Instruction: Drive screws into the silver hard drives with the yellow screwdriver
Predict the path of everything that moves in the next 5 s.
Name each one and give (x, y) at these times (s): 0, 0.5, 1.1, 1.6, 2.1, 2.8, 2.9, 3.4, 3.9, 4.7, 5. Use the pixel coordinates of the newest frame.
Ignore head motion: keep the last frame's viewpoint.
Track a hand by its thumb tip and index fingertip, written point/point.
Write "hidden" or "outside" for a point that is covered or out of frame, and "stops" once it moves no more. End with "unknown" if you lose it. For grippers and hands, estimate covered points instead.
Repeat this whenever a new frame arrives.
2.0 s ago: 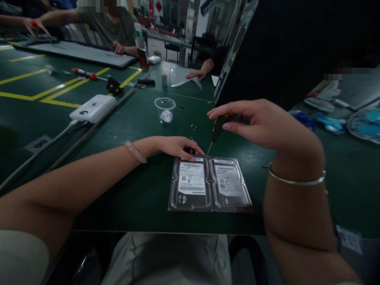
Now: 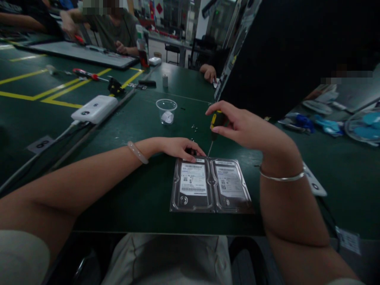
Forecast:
yellow and black screwdriver: (214, 132) (216, 136) (218, 136) (220, 135) (221, 132) (218, 133) (217, 132) (218, 135) (224, 133) (227, 137) (226, 135)
right hand: (216, 131)/(205, 115) (214, 123)/(204, 126) (215, 128)/(194, 113) (213, 110)/(219, 123) (225, 127)/(219, 117) (224, 124)/(208, 113) (225, 121)/(208, 111) (203, 122)/(224, 123) (232, 124)/(230, 108) (231, 128)/(235, 112) (237, 125)/(234, 106)

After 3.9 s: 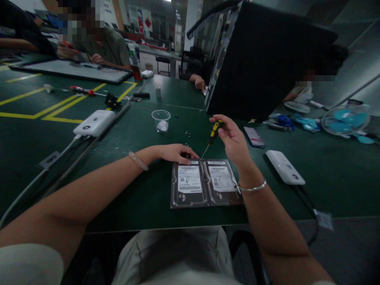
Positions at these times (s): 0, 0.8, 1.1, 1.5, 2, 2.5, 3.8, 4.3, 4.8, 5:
right hand: (218, 130)/(214, 117) (217, 133)/(219, 120) (221, 131)/(217, 115) (224, 130)/(221, 120) (215, 134)/(219, 124) (216, 136)/(217, 124) (215, 133)/(215, 124) (212, 137)/(215, 122) (213, 136)/(210, 122) (209, 135)/(213, 128)

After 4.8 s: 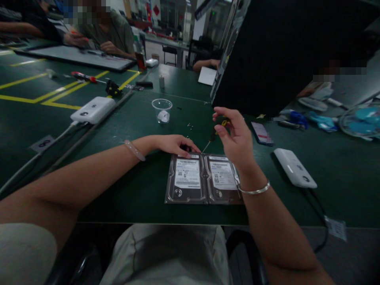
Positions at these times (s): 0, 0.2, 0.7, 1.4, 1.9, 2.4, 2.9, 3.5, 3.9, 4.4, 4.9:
right hand: (215, 127)/(213, 110) (211, 125)/(216, 118) (222, 122)/(222, 106) (223, 125)/(217, 112) (225, 123)/(222, 113) (218, 124)/(223, 106) (217, 125)/(216, 107) (217, 125)/(216, 108) (217, 125)/(215, 106) (215, 126)/(218, 111) (219, 125)/(217, 111)

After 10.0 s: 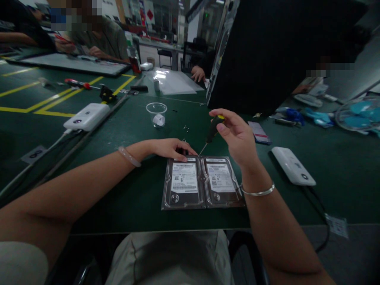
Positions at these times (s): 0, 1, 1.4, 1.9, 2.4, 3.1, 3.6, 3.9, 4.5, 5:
yellow and black screwdriver: (211, 135) (207, 135) (204, 135) (203, 137) (209, 137) (208, 135) (206, 136) (210, 134) (209, 134) (205, 131)
right hand: (214, 126)/(211, 113) (214, 129)/(213, 113) (209, 131)/(205, 116) (203, 134)/(200, 119) (207, 129)/(210, 115) (210, 128)/(214, 114) (210, 131)/(207, 120) (212, 127)/(216, 113) (211, 125)/(211, 112) (212, 118)/(199, 114)

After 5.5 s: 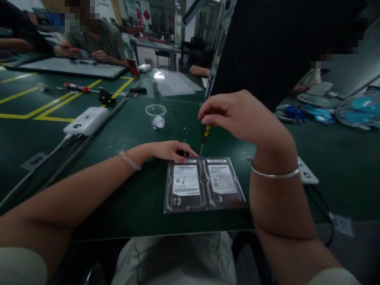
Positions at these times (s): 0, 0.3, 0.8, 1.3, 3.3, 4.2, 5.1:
right hand: (204, 121)/(198, 121) (216, 122)/(201, 122) (206, 117)/(213, 124) (203, 119)/(205, 120) (206, 114)/(199, 121) (195, 115)/(204, 122) (191, 112)/(207, 128)

